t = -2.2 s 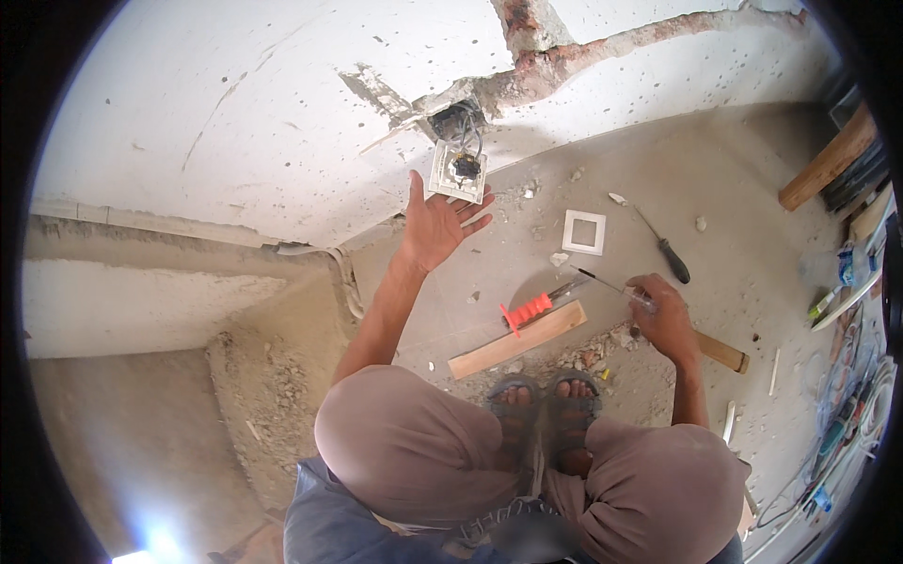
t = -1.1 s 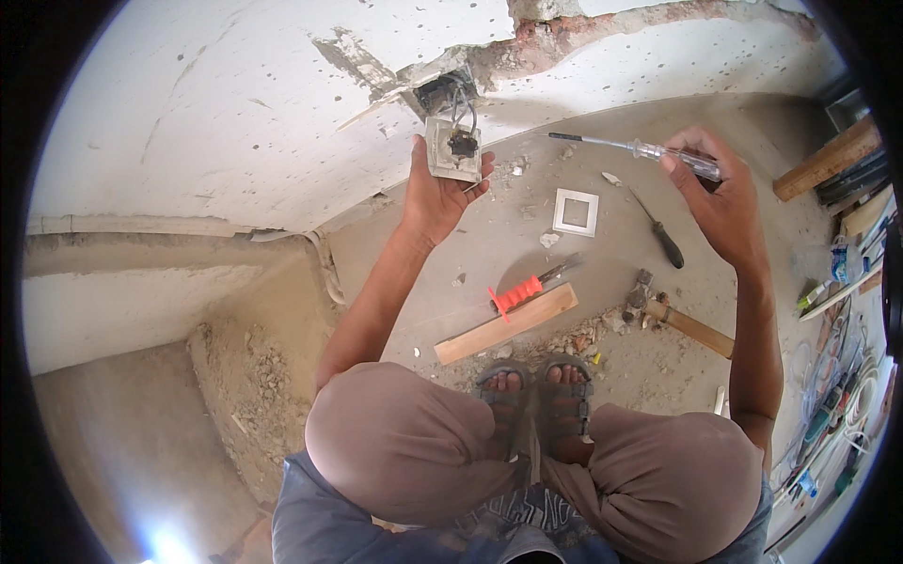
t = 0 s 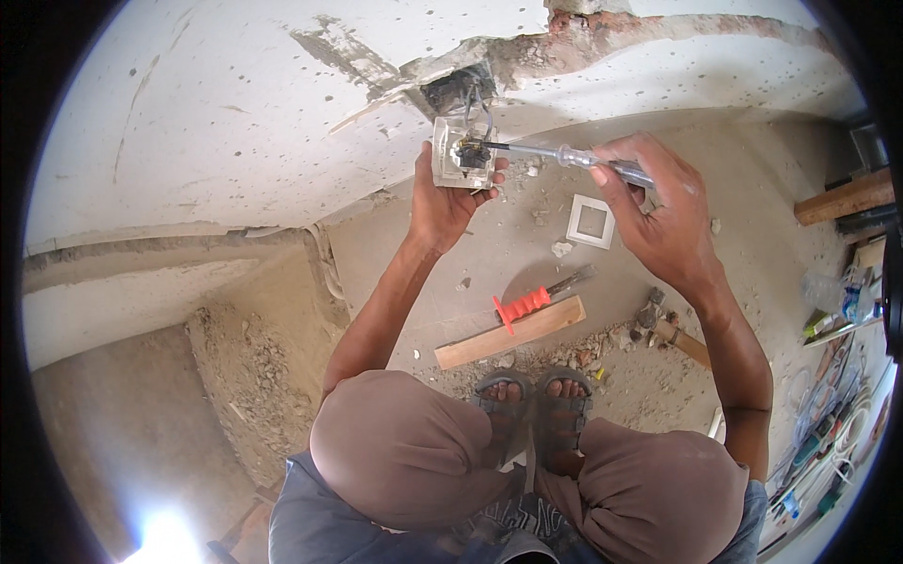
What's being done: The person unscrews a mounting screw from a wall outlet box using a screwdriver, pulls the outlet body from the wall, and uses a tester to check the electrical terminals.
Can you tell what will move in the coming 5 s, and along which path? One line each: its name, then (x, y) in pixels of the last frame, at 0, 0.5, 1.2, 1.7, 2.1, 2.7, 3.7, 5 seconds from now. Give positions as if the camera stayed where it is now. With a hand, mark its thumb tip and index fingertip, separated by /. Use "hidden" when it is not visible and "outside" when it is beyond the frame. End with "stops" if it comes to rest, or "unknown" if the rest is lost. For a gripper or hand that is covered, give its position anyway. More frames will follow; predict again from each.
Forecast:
clear-handled tester screwdriver: (569, 155) (567, 152) (572, 128) (573, 131) (585, 128) (586, 128) (591, 124) (568, 146)
right hand: (601, 170)/(604, 161) (603, 163)/(608, 156) (641, 133)/(651, 115) (641, 146)/(678, 135) (653, 142)/(689, 134) (651, 136)/(685, 130) (656, 118)/(679, 118) (591, 148)/(611, 138)

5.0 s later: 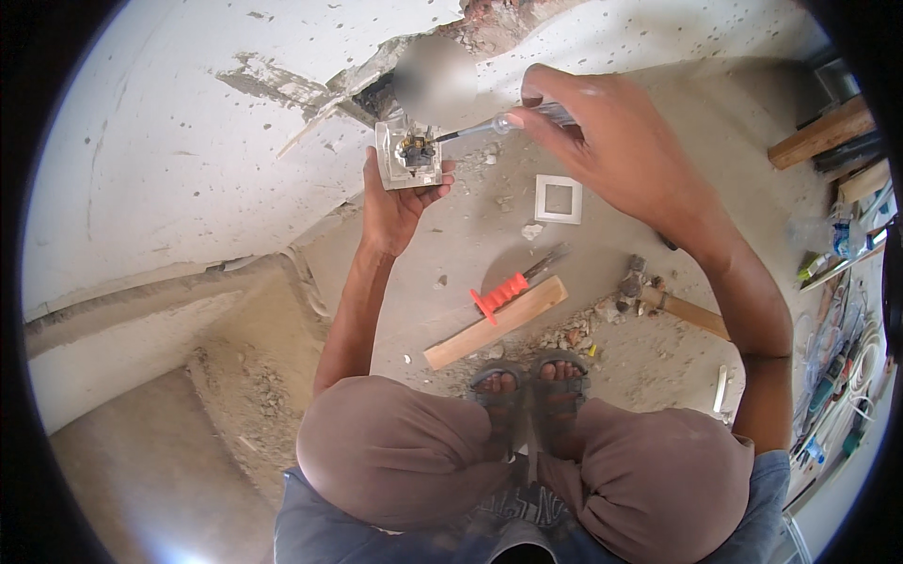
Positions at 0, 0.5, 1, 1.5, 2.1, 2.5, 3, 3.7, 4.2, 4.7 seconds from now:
clear-handled tester screwdriver: (501, 124) (498, 122) (486, 126) (496, 123) (500, 114) (465, 107) (457, 101) (595, 108) (491, 127) (490, 130)
right hand: (523, 122)/(545, 108) (524, 120)/(529, 100) (510, 124)/(503, 98) (514, 122)/(514, 97) (525, 101)/(512, 67) (447, 121)/(455, 114) (439, 111)/(441, 104) (620, 49)/(628, 57) (510, 109)/(532, 103) (514, 119)/(528, 112)

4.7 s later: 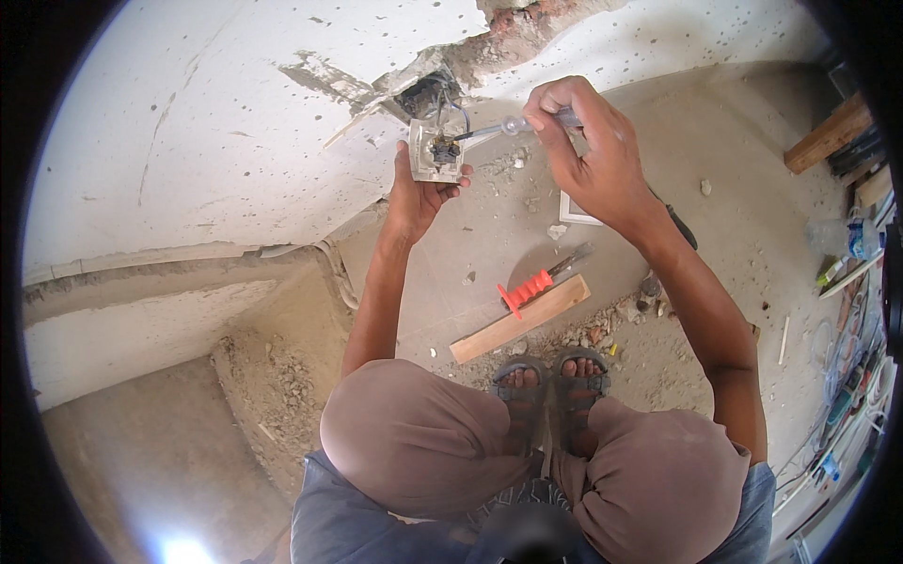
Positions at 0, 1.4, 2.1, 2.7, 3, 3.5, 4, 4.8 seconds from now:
clear-handled tester screwdriver: (512, 125) (522, 124) (529, 118) (539, 117) (545, 123) (547, 115) (537, 126) (535, 129)
right hand: (532, 116)/(545, 111) (558, 125)/(568, 118) (556, 113)/(559, 100) (566, 111)/(570, 103) (569, 121)/(569, 112) (571, 118)/(570, 110) (557, 128)/(557, 117) (558, 126)/(559, 125)

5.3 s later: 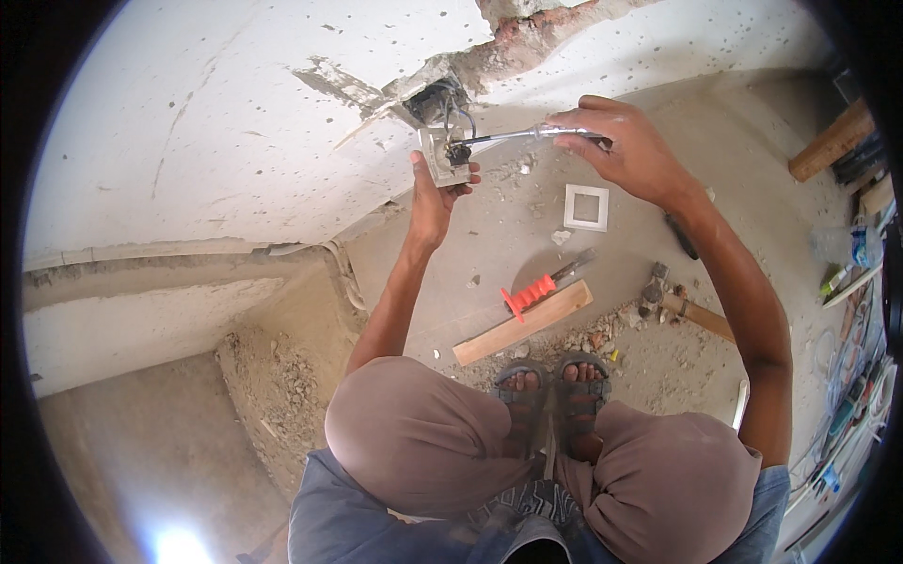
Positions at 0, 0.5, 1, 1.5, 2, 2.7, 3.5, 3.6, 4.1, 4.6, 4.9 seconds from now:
white electrical outlet body: (447, 157) (449, 160) (466, 208) (448, 238) (446, 244) (443, 243) (449, 239) (445, 241) (475, 269) (509, 268) (516, 262)
clear-handled tester screwdriver: (539, 133) (534, 134) (567, 155) (573, 183) (513, 149) (546, 153) (615, 251) (611, 250) (624, 267) stops
left hand: (411, 154)/(461, 149) (412, 158)/(461, 152) (433, 204)/(476, 197) (456, 250)/(435, 227) (452, 255)/(431, 236) (452, 256)/(431, 236) (418, 230)/(456, 228) (416, 230)/(455, 230) (456, 239)/(484, 261) (475, 233)/(522, 236) (487, 257)/(484, 212)
right hand: (563, 135)/(564, 126) (557, 135)/(562, 125) (620, 142)/(614, 144) (604, 193)/(604, 199) (549, 149)/(567, 150) (583, 156)/(597, 148) (636, 253)/(642, 240) (635, 253)/(640, 239) (606, 263)/(607, 237) (518, 291)/(523, 236) (530, 285)/(536, 247)

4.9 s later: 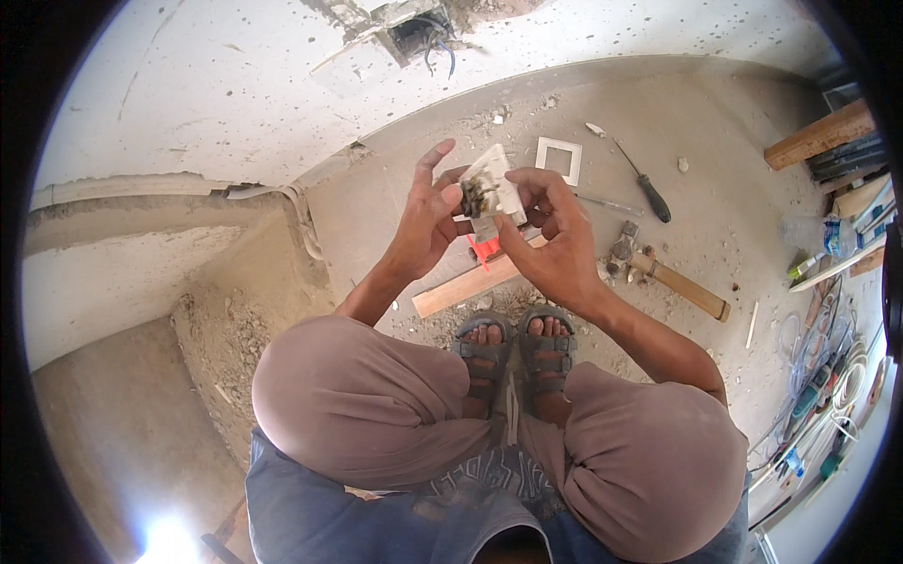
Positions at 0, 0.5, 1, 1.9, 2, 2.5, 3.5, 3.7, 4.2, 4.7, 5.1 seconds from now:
white electrical outlet body: (488, 195) (482, 197) (495, 231) (480, 304) (481, 303) (481, 307) (484, 290) (485, 292) (487, 287) stops
left hand: (459, 187)/(456, 148) (479, 220)/(474, 158) (475, 249)/(504, 190) (442, 295)/(508, 268) (442, 295)/(508, 270) (446, 301)/(510, 276) (450, 283)/(518, 265) stops
right hand: (503, 217)/(511, 177) (494, 234)/(503, 203) (506, 252)/(491, 197) (507, 283)/(493, 274) (505, 282)/(495, 273) (513, 293)/(496, 283) (534, 304)/(494, 267) stops

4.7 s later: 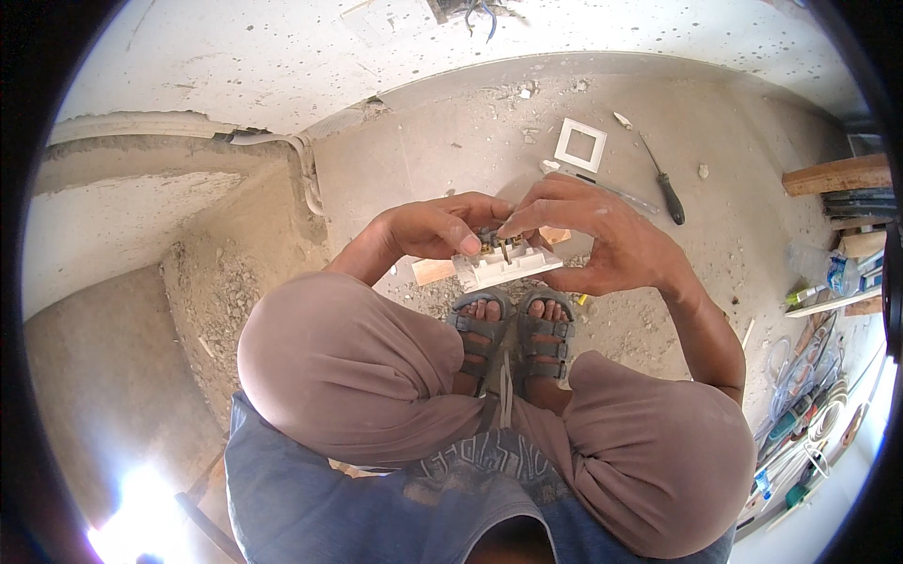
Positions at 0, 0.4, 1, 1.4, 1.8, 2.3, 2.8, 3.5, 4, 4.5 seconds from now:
white electrical outlet body: (505, 258) (507, 259) (509, 258) (517, 241) (522, 230) (526, 211) (523, 200) stops
left hand: (466, 251)/(532, 237) (470, 248)/(537, 237) (478, 262)/(539, 235) (498, 232)/(537, 223) (506, 227)/(538, 211) (520, 226)/(529, 186) (518, 230)/(521, 161) (514, 226)/(522, 152) stops
right hand: (546, 281)/(508, 233) (551, 279)/(514, 236) (557, 283)/(519, 237) (564, 258)/(535, 218) (574, 245)/(543, 198) (575, 235)/(548, 210) (577, 228)/(550, 214) (575, 219)/(548, 187) (572, 216)/(546, 173) (574, 221)/(548, 172)

